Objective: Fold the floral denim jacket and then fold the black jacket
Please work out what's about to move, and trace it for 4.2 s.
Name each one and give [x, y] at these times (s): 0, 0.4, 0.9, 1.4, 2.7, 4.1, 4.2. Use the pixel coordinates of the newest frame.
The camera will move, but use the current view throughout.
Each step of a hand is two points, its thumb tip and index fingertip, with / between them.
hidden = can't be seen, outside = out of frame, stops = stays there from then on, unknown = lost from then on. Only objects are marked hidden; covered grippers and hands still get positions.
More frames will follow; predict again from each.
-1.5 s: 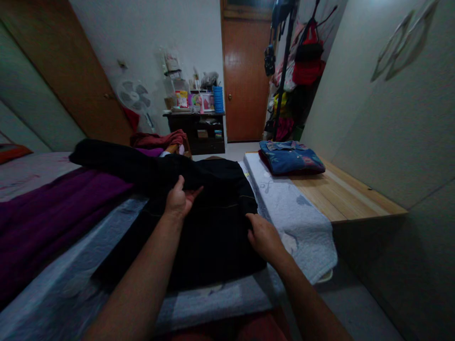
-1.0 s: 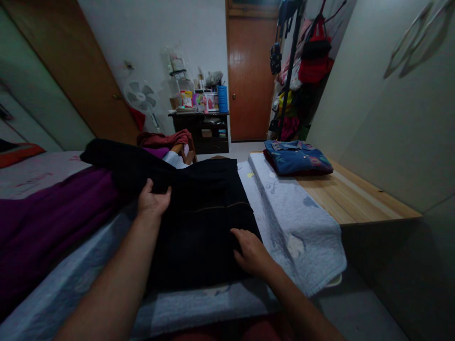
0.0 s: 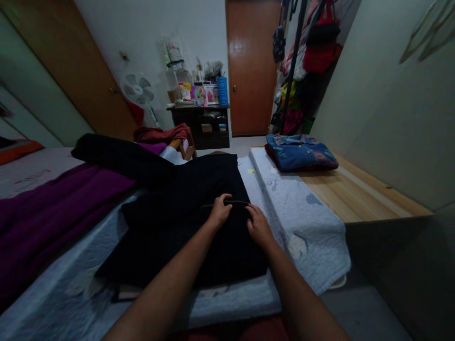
left hand: [230, 207]/[232, 197] [236, 213]/[245, 207] [240, 216]/[247, 210] [242, 219]/[245, 211] [240, 216]/[242, 209] [227, 226]/[231, 219] [228, 225]/[232, 215]
right hand: [251, 220]/[244, 207] [251, 220]/[246, 210] [252, 220]/[250, 209] [253, 220]/[252, 208] [250, 209]/[248, 206] [239, 226]/[233, 216] [240, 226]/[232, 216]

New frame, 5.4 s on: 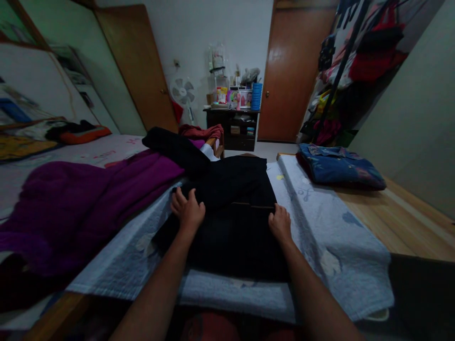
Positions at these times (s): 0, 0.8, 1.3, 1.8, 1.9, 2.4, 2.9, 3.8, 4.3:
black jacket: [220, 207] [218, 207] [216, 199] [212, 195] [212, 193] [211, 191] [213, 186] [212, 191] [214, 195]
left hand: [201, 202]/[194, 191] [243, 195]/[246, 183] [260, 189]/[257, 183] [259, 188]/[260, 185] [258, 187]/[260, 185] [258, 188]/[260, 186] [255, 186]/[258, 186] [259, 189]/[254, 181] [251, 185]/[249, 179]
right hand: [273, 214]/[275, 204] [261, 192]/[262, 183] [266, 177]/[266, 176] [262, 171]/[264, 175] [263, 170]/[267, 174] [264, 162]/[262, 158] unknown

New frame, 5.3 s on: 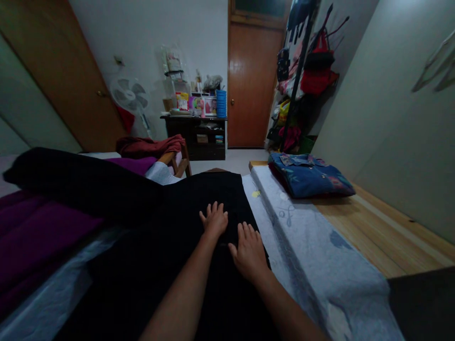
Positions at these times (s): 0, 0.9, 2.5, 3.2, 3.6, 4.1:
black jacket: [176, 246] [180, 229] [185, 262] [174, 271] [177, 271] [179, 268]
left hand: [227, 211]/[224, 204] [246, 192]/[245, 186] [135, 266]/[132, 257] [202, 327]/[222, 313] [242, 337]/outside [208, 308]/[211, 291]
right hand: [231, 242]/[239, 223] [231, 247]/[240, 228] [233, 248]/[242, 230] [239, 246]/[242, 230] [256, 236]/[245, 231] [248, 239]/[247, 236]

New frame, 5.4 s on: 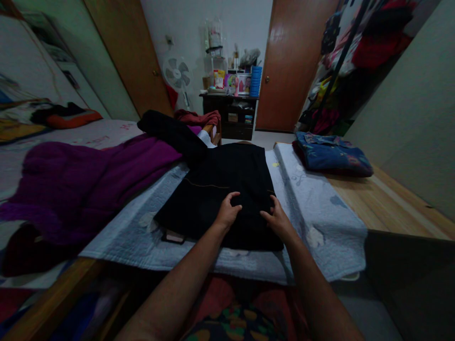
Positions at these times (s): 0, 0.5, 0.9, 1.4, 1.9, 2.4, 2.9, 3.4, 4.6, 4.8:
left hand: [242, 207]/[240, 193] [254, 207]/[254, 197] [260, 229]/[261, 212] [249, 178]/[253, 172] [260, 186]/[257, 176] stops
right hand: [261, 211]/[268, 195] [266, 206]/[267, 198] [254, 184]/[254, 175] [255, 188]/[256, 178] [256, 159]/[257, 157] [253, 156]/[252, 154] [250, 155]/[252, 148] [249, 157]/[256, 151] [253, 154]/[259, 151] [248, 160]/[255, 154]

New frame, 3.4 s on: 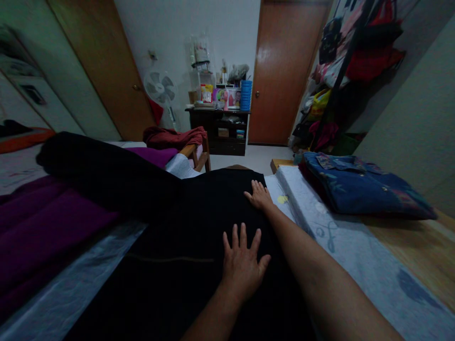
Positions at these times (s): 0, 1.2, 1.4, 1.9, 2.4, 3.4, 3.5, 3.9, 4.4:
black jacket: [189, 246] [191, 247] [191, 247] [190, 248] [191, 247] [190, 253] [191, 254] [190, 259] [187, 264]
right hand: [245, 192]/[253, 181] [250, 186]/[258, 180] [244, 196]/[252, 185] [246, 195]/[255, 186] [248, 192]/[256, 181] [262, 208]/[262, 199] [266, 213]/[265, 204] [277, 236]/[275, 223] [275, 277]/[275, 252]

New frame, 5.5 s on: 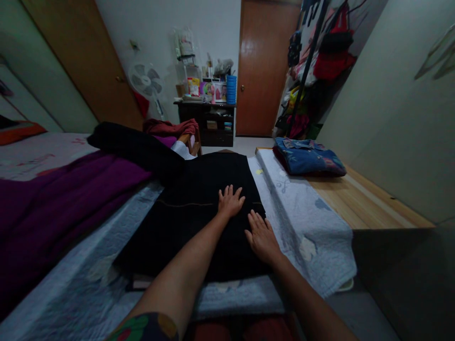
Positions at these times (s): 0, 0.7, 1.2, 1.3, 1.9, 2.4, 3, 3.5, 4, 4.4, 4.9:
left hand: [244, 198]/[240, 188] [242, 235]/[243, 218] unknown
right hand: [247, 232]/[247, 216] [247, 230]/[247, 217] [262, 209]/[261, 201] [263, 205]/[263, 201] [259, 209]/[262, 212] [241, 211]/[239, 200] [241, 213]/[239, 202] [240, 214]/[239, 202] [240, 214]/[239, 202] [229, 212]/[230, 201] [230, 213]/[230, 201]

